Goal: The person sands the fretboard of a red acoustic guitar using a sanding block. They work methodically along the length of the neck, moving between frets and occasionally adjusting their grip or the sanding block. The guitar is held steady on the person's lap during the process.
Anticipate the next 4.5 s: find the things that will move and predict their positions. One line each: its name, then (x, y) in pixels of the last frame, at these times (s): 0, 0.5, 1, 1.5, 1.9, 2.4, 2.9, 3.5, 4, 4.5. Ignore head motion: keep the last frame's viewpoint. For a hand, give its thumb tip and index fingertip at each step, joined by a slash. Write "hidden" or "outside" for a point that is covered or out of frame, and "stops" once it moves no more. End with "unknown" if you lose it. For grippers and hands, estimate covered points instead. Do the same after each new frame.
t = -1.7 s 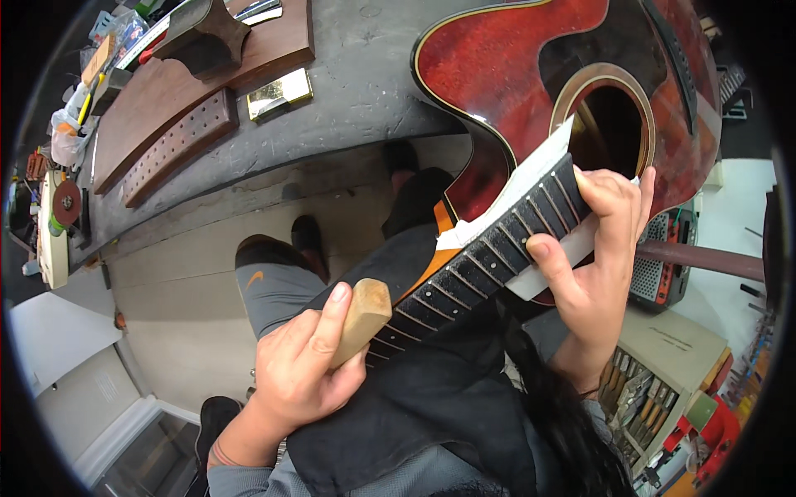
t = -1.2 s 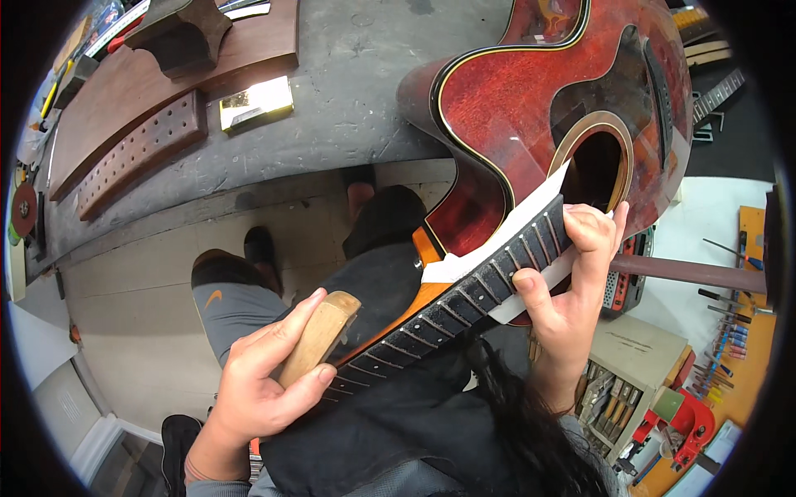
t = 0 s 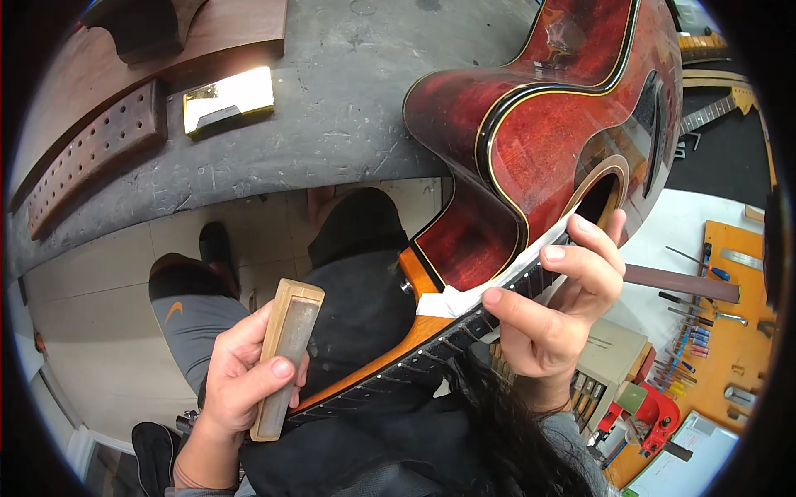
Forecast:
red acoustic guitar: (553, 236) (557, 233) (557, 233) (560, 231) (565, 235) (553, 236) (525, 206) (503, 191) (462, 208) (461, 206)
wooden sanding block: (286, 358) (288, 357) (289, 356) (287, 354) (287, 354) (262, 350) (217, 181) (180, 168) stops
left hand: (292, 366)/(305, 300) (294, 365)/(307, 300) (294, 365)/(308, 301) (291, 361)/(307, 299) (292, 357)/(307, 300) (244, 326)/(277, 279) (204, 215)/(222, 143) (195, 153)/(196, 113) outside unknown
right hand: (502, 302)/(487, 304) (500, 302)/(498, 306) (496, 315)/(493, 319) (504, 313)/(519, 324) (523, 300)/(542, 309) (592, 261)/(596, 247) (621, 269)/(634, 246) (588, 266)/(610, 251) (537, 292)/(509, 249) (504, 310)/(479, 257)

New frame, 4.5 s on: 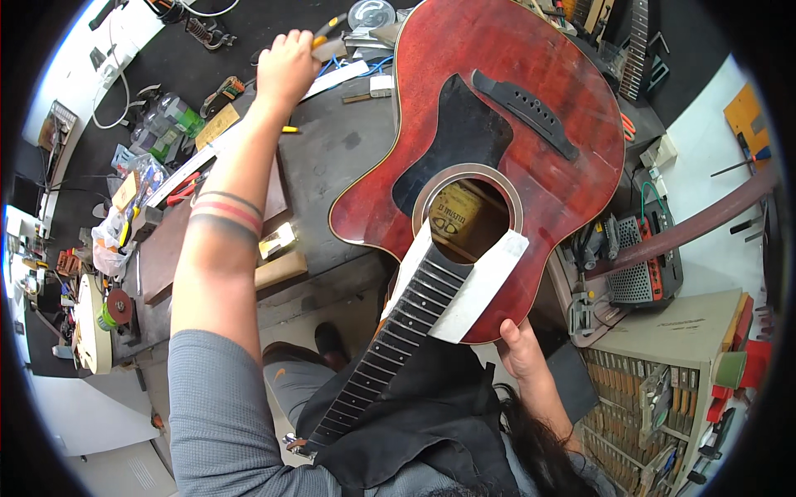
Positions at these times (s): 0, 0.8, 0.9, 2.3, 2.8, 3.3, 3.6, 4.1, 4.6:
red acoustic guitar: (450, 255) (463, 226) (463, 232) (476, 227) (472, 224) (466, 232) (481, 199) (489, 190) (490, 193)
paintbrush with yellow and black handle: (313, 43) (394, 319) (359, 307) (251, 444) (259, 404) (336, 393) (346, 380) (208, 327) (166, 240)
left hand: (309, 55)/(305, 44) (389, 340)/(377, 328) (359, 337)/(345, 327) (258, 455)/(247, 456) (268, 416)/(275, 408) (352, 411)/(354, 387) (363, 395)/(359, 369) (236, 331)/(218, 303) (175, 230)/(182, 214)
right hand: (506, 322)/(495, 288) (510, 297)/(505, 269) (511, 297)/(505, 269) (534, 282)/(509, 264) (538, 281)/(512, 257) (540, 279)/(524, 254) (554, 247)/(535, 227) (563, 240)/(538, 224) (564, 254)/(537, 234)

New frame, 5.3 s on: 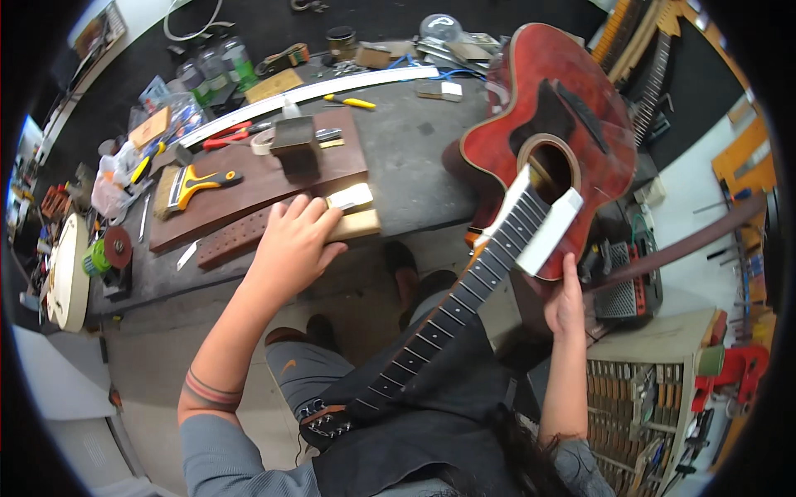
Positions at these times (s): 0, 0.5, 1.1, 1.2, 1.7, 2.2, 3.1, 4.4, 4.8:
red acoustic guitar: (540, 195) (530, 181) (531, 176) (537, 186) stops
wooden sanding block: (342, 227) (319, 196) (394, 296) (386, 294) (349, 288) (350, 290) (358, 298) stops
left hand: (338, 246)/(336, 218) (330, 212)/(326, 186) (377, 279)/(415, 255) (370, 280)/(401, 247) (344, 291)/(331, 246) (344, 291)/(331, 246) (343, 291)/(362, 252) (358, 291)/(362, 257) (360, 292)/(361, 251)
right hand: (572, 255)/(556, 242) (575, 239)/(558, 220) (576, 243)/(587, 226) (566, 259)/(586, 239) (369, 310)/(365, 283) (363, 300)/(369, 287) (365, 304)/(373, 271) (403, 358)/(383, 346) (412, 351)/(391, 344)

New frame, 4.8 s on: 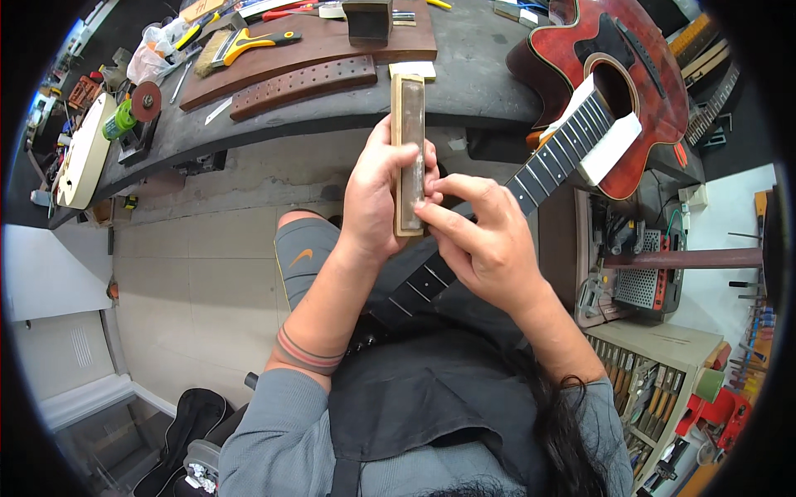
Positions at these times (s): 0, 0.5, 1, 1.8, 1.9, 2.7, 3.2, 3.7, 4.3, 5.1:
red acoustic guitar: (603, 106) (604, 107) (566, 162) (563, 173) (569, 173) (562, 178) (560, 177) (564, 172) stops
wooden sanding block: (408, 155) (394, 238) (405, 254) (478, 179) (444, 220) (482, 181) (490, 173) (493, 169) (456, 213) (493, 173)
left hand: (409, 145)/(416, 112) (398, 253)/(401, 199) (406, 270)/(411, 216) (465, 211)/(467, 158) (434, 242)/(441, 189) (464, 216)/(472, 164) (478, 206)/(481, 155) (482, 201)/(490, 148) (447, 234)/(453, 184) (476, 203)/(483, 151)
right hand: (448, 233)/(430, 210) (571, 178)/(552, 170) (556, 152)/(533, 145) stops

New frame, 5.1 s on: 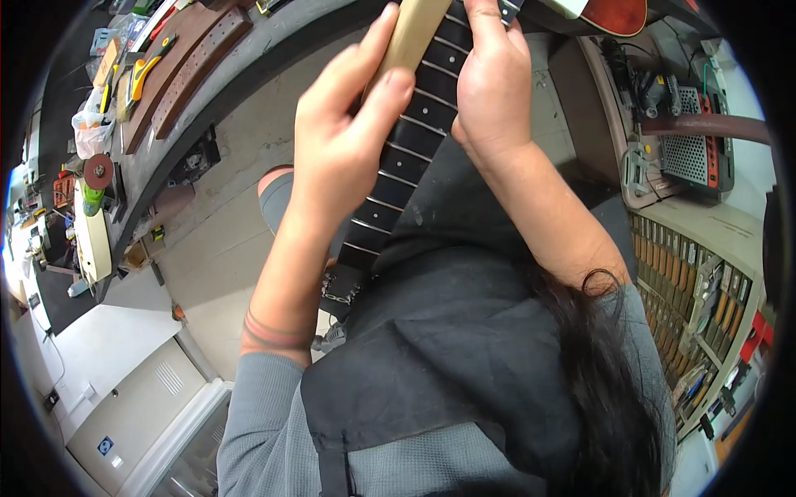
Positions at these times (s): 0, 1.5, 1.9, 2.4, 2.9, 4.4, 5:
red acoustic guitar: (525, 7) outside outside outside outside outside outside
wooden sanding block: (408, 47) (393, 85) (413, 33) (386, 94) (367, 143) (362, 157) outside
left hand: (400, 95)/(383, 28) (387, 117)/(373, 50) (401, 71)/(391, 11) (384, 117)/(371, 54) (367, 168)/(354, 104) (364, 178)/(350, 114) outside
right hand: outside outside outside outside outside/(446, 3) outside/(447, 10) outside

